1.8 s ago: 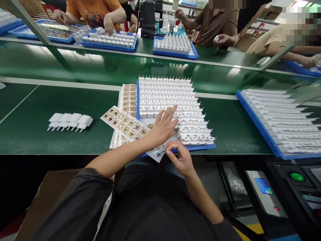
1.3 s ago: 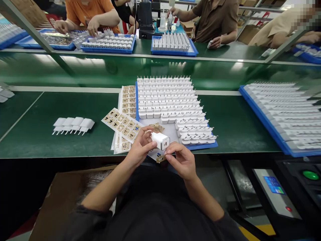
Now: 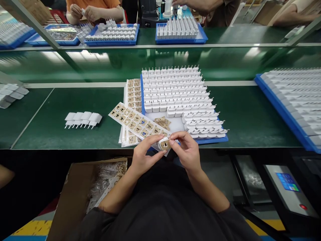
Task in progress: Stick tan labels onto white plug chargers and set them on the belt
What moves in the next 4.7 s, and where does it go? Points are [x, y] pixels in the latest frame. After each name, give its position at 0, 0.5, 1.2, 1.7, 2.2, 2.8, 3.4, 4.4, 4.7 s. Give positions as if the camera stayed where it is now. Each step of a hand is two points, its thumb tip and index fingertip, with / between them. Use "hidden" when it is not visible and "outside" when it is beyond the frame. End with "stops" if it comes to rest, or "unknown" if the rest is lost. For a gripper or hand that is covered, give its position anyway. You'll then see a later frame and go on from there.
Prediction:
white plug charger: [163, 143] [163, 144] [162, 139] [163, 140] [154, 138] [101, 118] stops
sheet of tan labels: [139, 126] [139, 126] [139, 126] [139, 126] [139, 126] [138, 128] [142, 130] stops
left hand: [165, 151]/[164, 137] [165, 151]/[164, 138] [166, 148]/[163, 144] [165, 149]/[162, 143] [156, 144]/[150, 133] [105, 117]/[100, 111] [159, 142]/[161, 133] [160, 139]/[162, 130] [172, 116]/[172, 107]
right hand: [171, 140]/[170, 140] [167, 141]/[169, 141] [165, 142]/[166, 139] [167, 141]/[166, 140] [170, 143]/[169, 143] [161, 136]/[156, 134] [168, 137]/[163, 134] [176, 137]/[174, 139] [174, 141]/[174, 142]

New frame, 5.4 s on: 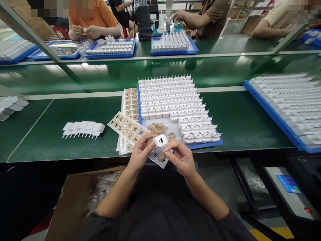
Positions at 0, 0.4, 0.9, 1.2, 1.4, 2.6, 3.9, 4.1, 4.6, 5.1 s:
white plug charger: [160, 141] [157, 145] [160, 146] [160, 146] [159, 146] [157, 146] [142, 141] [115, 138] [79, 131] [76, 134]
tan label: [161, 157] [158, 158] [162, 148] [162, 147] [162, 147] [159, 149] [163, 142] hidden hidden hidden
left hand: [155, 142]/[157, 137] [158, 152]/[155, 139] [160, 155]/[159, 141] [160, 154]/[159, 141] [160, 154]/[159, 141] [160, 152]/[156, 147] [144, 147]/[139, 137] [117, 139]/[114, 131] [87, 126]/[81, 125] [149, 149]/[153, 145]
right hand: [166, 151]/[166, 152] [163, 153]/[163, 154] [167, 142]/[169, 142] [167, 143]/[169, 142] [166, 143]/[168, 142] [161, 146]/[163, 144] [167, 139]/[164, 138] [165, 133]/[159, 128] [151, 151]/[148, 146] [154, 154]/[152, 152]

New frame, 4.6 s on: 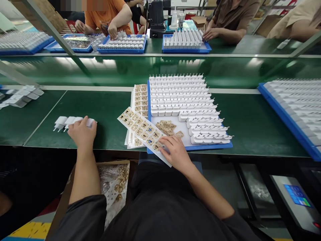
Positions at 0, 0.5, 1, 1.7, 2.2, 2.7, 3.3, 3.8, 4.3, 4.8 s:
white plug charger: hidden hidden hidden hidden [183, 122] [170, 139] [171, 146] [171, 146] [169, 147] [169, 143]
tan label: hidden hidden hidden [172, 148] [177, 147] [170, 155] [173, 148] [172, 147] [170, 148] [170, 144]
left hand: [98, 119]/[93, 117] [157, 146]/[161, 142] [157, 144]/[160, 139] [173, 127]/[173, 118] [185, 125]/[182, 118] [170, 146]/[169, 136] [174, 153]/[171, 140] [173, 153]/[172, 140] [172, 152]/[172, 141] [170, 150]/[166, 141]
right hand: [160, 148]/[156, 143] [162, 152]/[160, 149] [163, 147]/[161, 144] [177, 146]/[176, 148] [183, 145]/[181, 146] [175, 151]/[174, 152] [179, 143]/[178, 143] [177, 143]/[176, 143] [172, 142]/[175, 143] [169, 149]/[171, 139]

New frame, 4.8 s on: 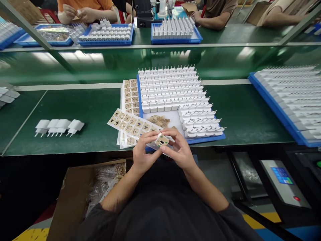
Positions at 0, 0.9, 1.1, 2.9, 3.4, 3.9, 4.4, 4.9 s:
white plug charger: [161, 140] [161, 141] [159, 140] hidden hidden [174, 158] [166, 143] [162, 134]
right hand: [162, 146]/[163, 136] [166, 140]/[164, 137] [165, 139]/[163, 140] unknown

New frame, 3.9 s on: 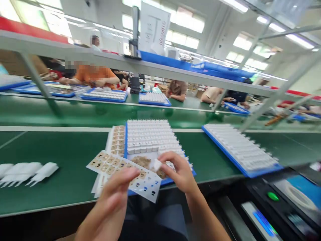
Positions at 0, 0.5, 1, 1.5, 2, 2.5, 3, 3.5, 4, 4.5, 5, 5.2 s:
white plug charger: [156, 165] [152, 164] [148, 163] [159, 164] [147, 171] [104, 169] [56, 163] [55, 166] stops
white plug charger: hidden hidden hidden hidden hidden hidden hidden hidden hidden hidden [139, 159] [146, 164]
sheet of tan labels: [125, 173] [125, 173] [125, 173] [125, 173] [125, 173] [125, 173] [119, 168] [127, 181] [128, 181] [130, 173] stops
tan label: hidden hidden [147, 168] [159, 168] [147, 172] [145, 159] hidden hidden hidden hidden hidden hidden
left hand: [115, 212]/[126, 184] [151, 181]/[150, 166] [151, 168]/[149, 155] [161, 169]/[162, 156] [150, 174]/[148, 165] [108, 169]/[103, 163] [66, 160]/[61, 155] [141, 186]/[143, 177] [140, 183]/[144, 176] [132, 150]/[133, 141] [138, 158]/[133, 152] [141, 164]/[142, 161]
right hand: [162, 165]/[161, 162] [150, 173]/[149, 172] [151, 162]/[151, 161] [161, 163]/[160, 162] [152, 165]/[149, 163] [147, 158]/[146, 156] [136, 177]/[130, 178] [148, 182]/[145, 179] [149, 177]/[147, 179] [153, 178]/[153, 179] [150, 174]/[150, 175] [151, 173]/[150, 174]

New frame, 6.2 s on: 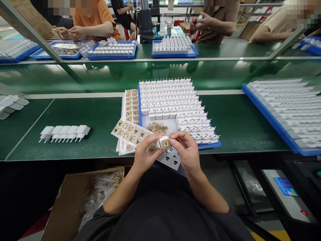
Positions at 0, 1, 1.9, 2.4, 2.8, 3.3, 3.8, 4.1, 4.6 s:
white plug charger: [164, 143] [161, 141] [159, 142] [154, 141] [104, 132] [90, 130] stops
left hand: [164, 149]/[162, 137] [161, 147]/[157, 137] [162, 146]/[159, 146] [155, 147]/[150, 137] [109, 131]/[105, 127] [119, 132]/[118, 126] [152, 156]/[155, 147] [151, 150]/[153, 141] [153, 117]/[153, 112]
right hand: [171, 139]/[173, 139] [167, 138]/[171, 133] [165, 141]/[165, 140] [165, 143]/[164, 144] [159, 133]/[155, 129] [159, 152]/[156, 146] [158, 153]/[156, 152] [165, 148]/[164, 149] [163, 143]/[161, 144]

